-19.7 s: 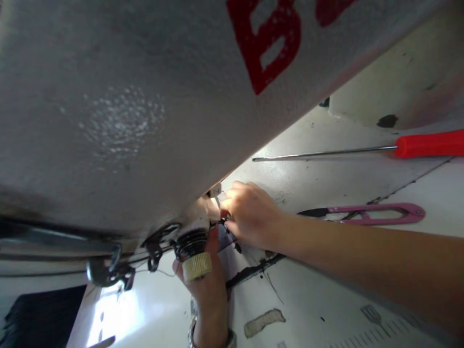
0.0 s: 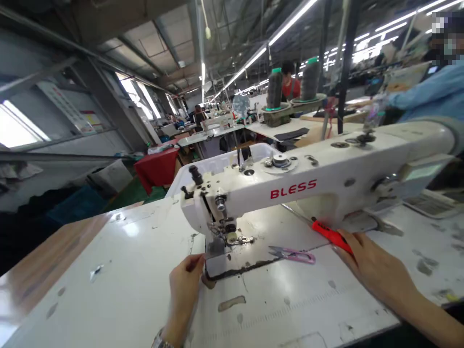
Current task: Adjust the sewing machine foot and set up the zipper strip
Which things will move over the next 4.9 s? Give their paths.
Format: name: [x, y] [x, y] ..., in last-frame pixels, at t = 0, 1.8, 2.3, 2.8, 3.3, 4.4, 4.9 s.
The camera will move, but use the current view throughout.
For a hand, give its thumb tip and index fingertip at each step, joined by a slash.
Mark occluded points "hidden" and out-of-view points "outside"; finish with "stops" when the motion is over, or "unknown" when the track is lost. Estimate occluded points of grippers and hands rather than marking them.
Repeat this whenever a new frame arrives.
left hand: [205, 255]/[206, 259] [220, 295]/[229, 298] [220, 253]/[226, 258] [221, 241]/[221, 248] [221, 240]/[220, 247] [220, 236]/[217, 247] [220, 236]/[218, 246]
right hand: [336, 248]/[339, 233] [269, 282]/[269, 281] [289, 270]/[290, 265] [291, 267]/[291, 264] [293, 268]/[292, 262] [228, 233]/[225, 227] [223, 234]/[232, 238]

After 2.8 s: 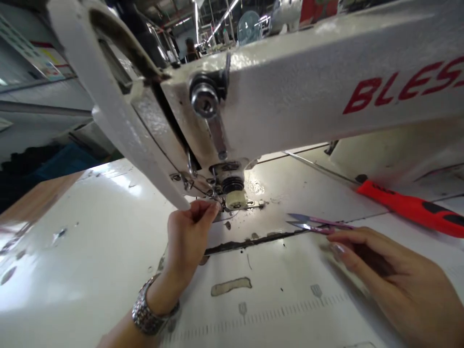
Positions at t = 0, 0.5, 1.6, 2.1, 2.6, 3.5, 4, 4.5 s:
left hand: [217, 206]/[216, 215] [217, 205]/[215, 214] [215, 199]/[211, 213] [215, 199]/[212, 213] [229, 244]/[237, 236] [212, 207]/[214, 209] unknown
right hand: [333, 248]/[328, 241] [336, 250]/[330, 239] [227, 195]/[223, 187] [220, 196]/[235, 202] [266, 237]/[266, 244] [269, 220]/[271, 221] [264, 213]/[262, 215] unknown

